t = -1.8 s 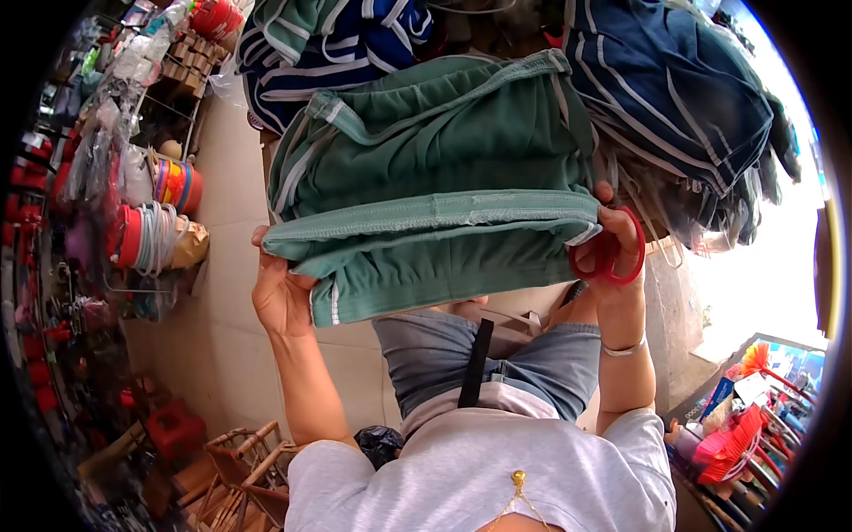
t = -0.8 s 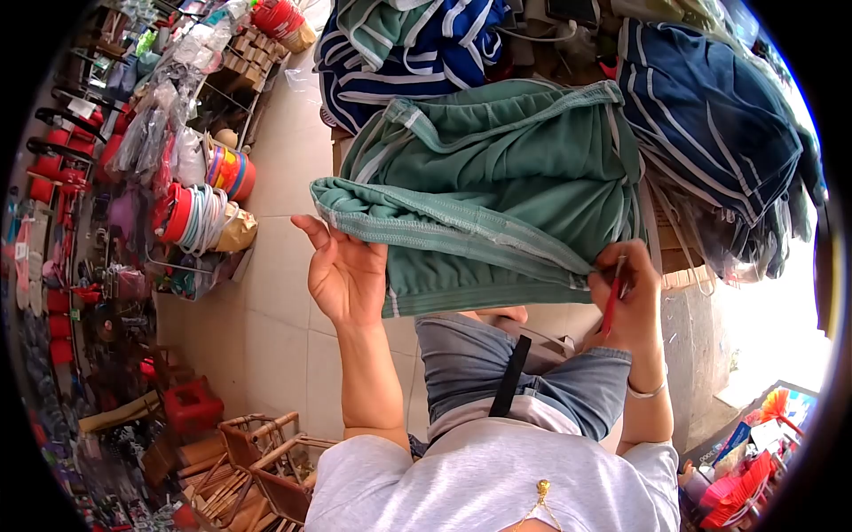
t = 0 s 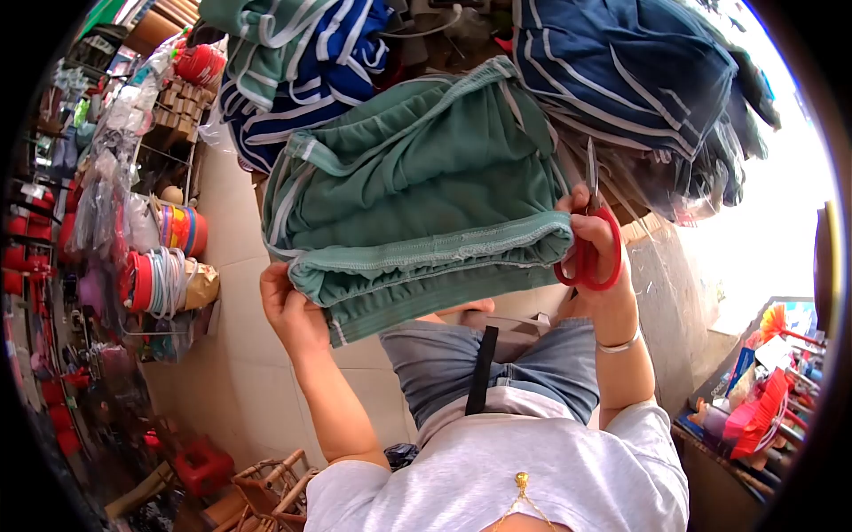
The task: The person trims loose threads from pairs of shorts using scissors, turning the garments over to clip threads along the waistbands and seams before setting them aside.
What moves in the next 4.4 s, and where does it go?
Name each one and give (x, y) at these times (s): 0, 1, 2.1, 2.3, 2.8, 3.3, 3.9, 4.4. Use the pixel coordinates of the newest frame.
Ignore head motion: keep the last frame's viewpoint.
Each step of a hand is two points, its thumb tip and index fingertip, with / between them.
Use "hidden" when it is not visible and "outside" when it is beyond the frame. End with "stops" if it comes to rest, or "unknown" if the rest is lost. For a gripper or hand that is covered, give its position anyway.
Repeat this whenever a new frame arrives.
red-handled scissors: (592, 223) (613, 244) (487, 320) (485, 315) (505, 326) (524, 326) (505, 326) (494, 326)
green shorts with white stripes: (426, 233) (445, 230) (439, 231) (439, 231) (440, 237) (442, 230) stops
left hand: (301, 284)/(285, 265) (453, 259)/(448, 255) (439, 265)/(429, 264) (438, 264)/(429, 264) (456, 269)/(447, 264) (469, 260)/(465, 257) (454, 262)/(444, 263) (448, 262)/(438, 263)
right hand: (576, 218)/(576, 199) (591, 238)/(598, 221) (488, 339)/(460, 333) (484, 333)/(460, 329) (517, 345)/(487, 342) (533, 344)/(504, 339) (511, 342)/(489, 344) (495, 347)/(480, 338)

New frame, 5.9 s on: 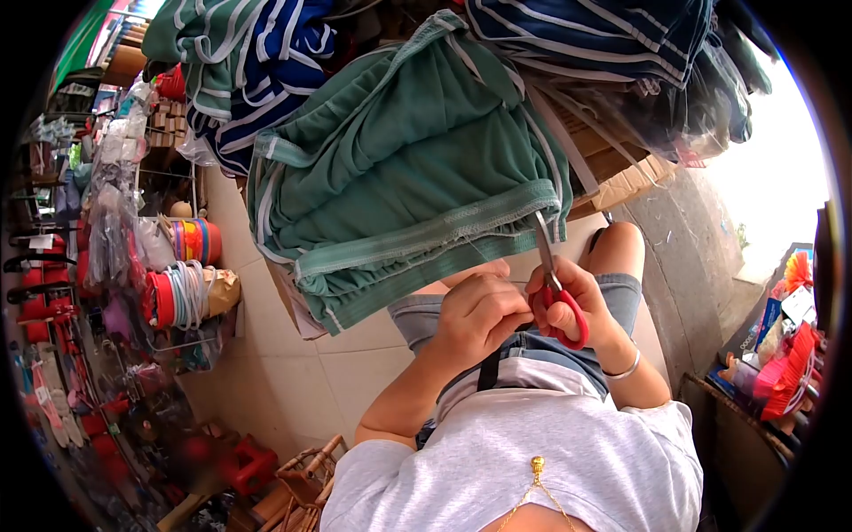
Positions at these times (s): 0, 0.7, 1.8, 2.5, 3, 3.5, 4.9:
red-handled scissors: (554, 286) (502, 285) (657, 311) (586, 292) (562, 214) (551, 158) (552, 186)
green shorts with white stripes: (421, 213) (421, 213) (421, 213) (421, 213) (400, 200) (398, 187) (410, 218)
left hand: (534, 317)/(523, 305) (514, 372)/(498, 360) (599, 314)/(606, 299) (386, 301)/(383, 294) (323, 247)/(313, 248) (298, 234)/(298, 227) (317, 304)/(304, 284)
right hand: (557, 318)/(530, 289) (526, 299)/(482, 304) (684, 339)/(618, 320) (625, 330)/(555, 303) (604, 228)/(514, 191) (578, 150)/(509, 134) (559, 187)/(528, 174)

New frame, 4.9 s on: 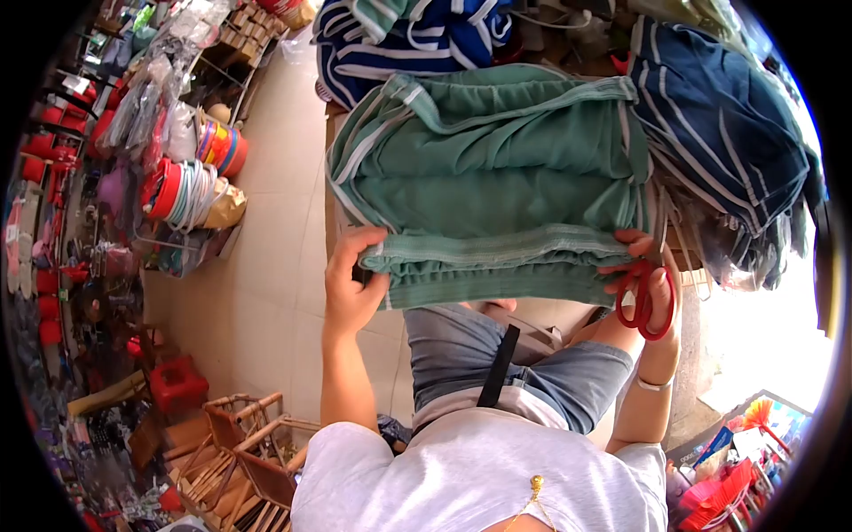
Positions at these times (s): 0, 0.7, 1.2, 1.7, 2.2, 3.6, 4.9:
red-handled scissors: (651, 266) (637, 287) (695, 234) (620, 305) (641, 284) (662, 268) (669, 276)
green shorts with white stripes: (495, 229) (492, 227) (495, 136) stops
green shorts with white stripes: (495, 286) (495, 286) (495, 286) (501, 243) (506, 236) (504, 241) (519, 216)
left hand: (374, 270)/(378, 245) (375, 273)/(367, 239) (390, 190)/(379, 144) (411, 306)/(417, 269) (412, 260)/(404, 250) (371, 264)/(379, 257) (554, 248)/(560, 231)
right hand: (663, 271)/(630, 245) (615, 287)/(627, 258) (671, 238)/(681, 213) (599, 306)/(623, 293) (619, 280)/(637, 265) (637, 267)/(646, 250) (646, 265)/(659, 253)

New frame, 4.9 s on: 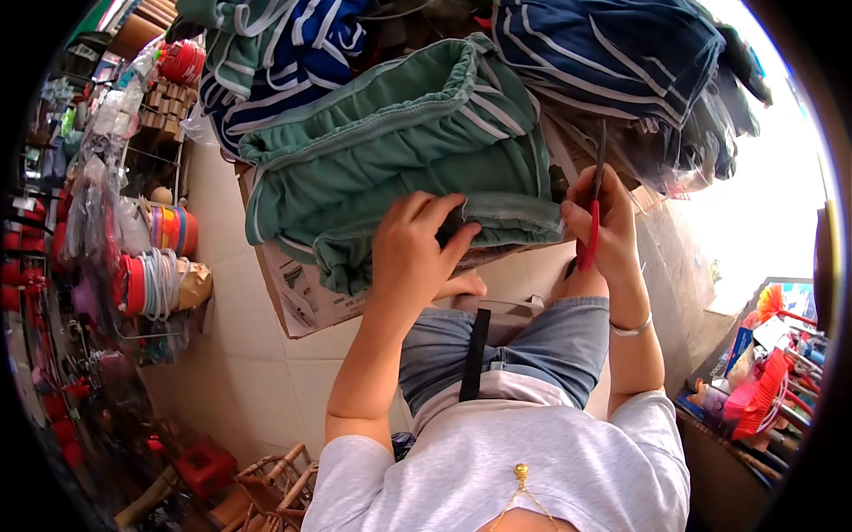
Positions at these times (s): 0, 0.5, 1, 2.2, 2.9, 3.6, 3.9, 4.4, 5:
red-handled scissors: (594, 206) (560, 278) (527, 299) (512, 294) (486, 267) (530, 328) (517, 324) (515, 318) (499, 296)
green shorts with white stripes: (413, 206) (435, 192) (433, 191) (438, 189) (437, 185) (447, 196) (447, 196) (472, 195) (451, 191)
left hand: (457, 224)/(454, 205) (453, 216)/(447, 210) (455, 221)/(446, 213) (444, 215)/(443, 215) (443, 214)/(442, 215) (530, 271)/(547, 269) (529, 255)/(544, 239) (463, 206)/(463, 195) (435, 201)/(433, 201)
right hand: (563, 205)/(575, 187) (564, 307)/(530, 276) (541, 331)/(493, 303) (529, 312)/(484, 314) (493, 273)/(463, 284) (519, 324)/(499, 330) (517, 334)/(498, 334) (517, 335)/(494, 334) (518, 325)/(473, 309)

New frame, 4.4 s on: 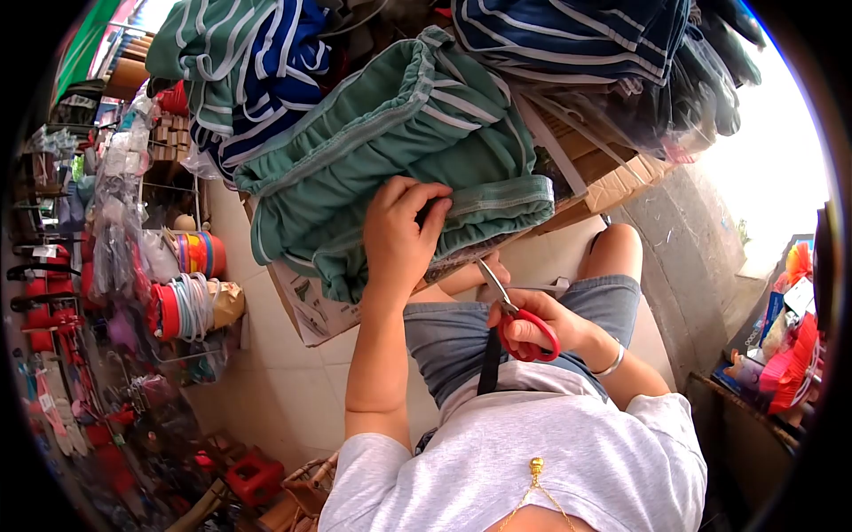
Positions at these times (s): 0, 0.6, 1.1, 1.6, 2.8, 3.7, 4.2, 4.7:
red-handled scissors: (511, 311) (484, 293) (460, 266) (457, 260) (520, 323) (501, 271) (490, 264) (486, 257)
green shorts with white stripes: (446, 193) (425, 193) (407, 190) (407, 193) (390, 213) stops
left hand: (445, 204)/(443, 193) (415, 203)/(415, 204) (413, 208)/(414, 208) (416, 216)/(415, 217) (477, 205)/(475, 199) (456, 204)/(451, 203) stops
right hand: (510, 329)/(494, 328) (502, 322)/(463, 306) (458, 260)/(440, 288) (457, 248)/(436, 273) (523, 337)/(501, 340) (512, 283)/(485, 292) (492, 268)/(472, 283) (486, 259)/(465, 274)

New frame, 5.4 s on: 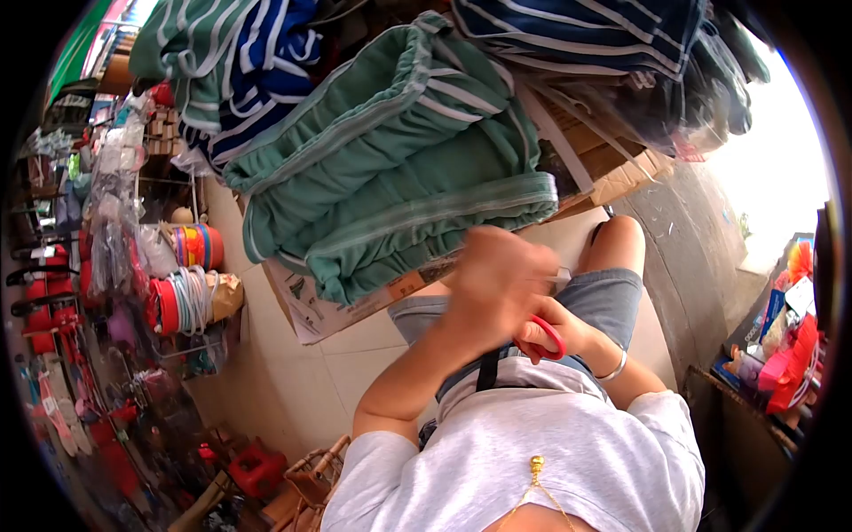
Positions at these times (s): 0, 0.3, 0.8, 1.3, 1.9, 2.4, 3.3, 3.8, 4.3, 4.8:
red-handled scissors: (541, 334) (500, 307) (504, 326) (471, 347) (474, 353) (489, 333) (525, 307) (534, 290) (534, 293) (537, 311)
green shorts with white stripes: (366, 133) (366, 133) (366, 133) (366, 133) (366, 133) (366, 133) (373, 105) (394, 145) (390, 147) (409, 199)
green shorts with white stripes: (413, 206) (413, 206) (413, 206) (411, 208) (405, 181) (392, 167) (370, 165) (426, 210) (423, 209) (471, 275)
left hand: (537, 266)/(543, 268) (609, 323)/(633, 296) (354, 286)/(352, 276) (392, 318)/(388, 317) (305, 208)/(314, 212) (319, 205)/(315, 183) (288, 183)/(264, 125) (345, 265)/(350, 239) (338, 252)/(322, 155) (394, 336)/(421, 281)
right hand: (527, 332)/(502, 325) (516, 342)/(503, 334) (501, 340)/(495, 336) (462, 359)/(466, 352) (458, 370)/(467, 359) (474, 349)/(479, 339) (510, 314)/(510, 315) (520, 295)/(520, 296) stops

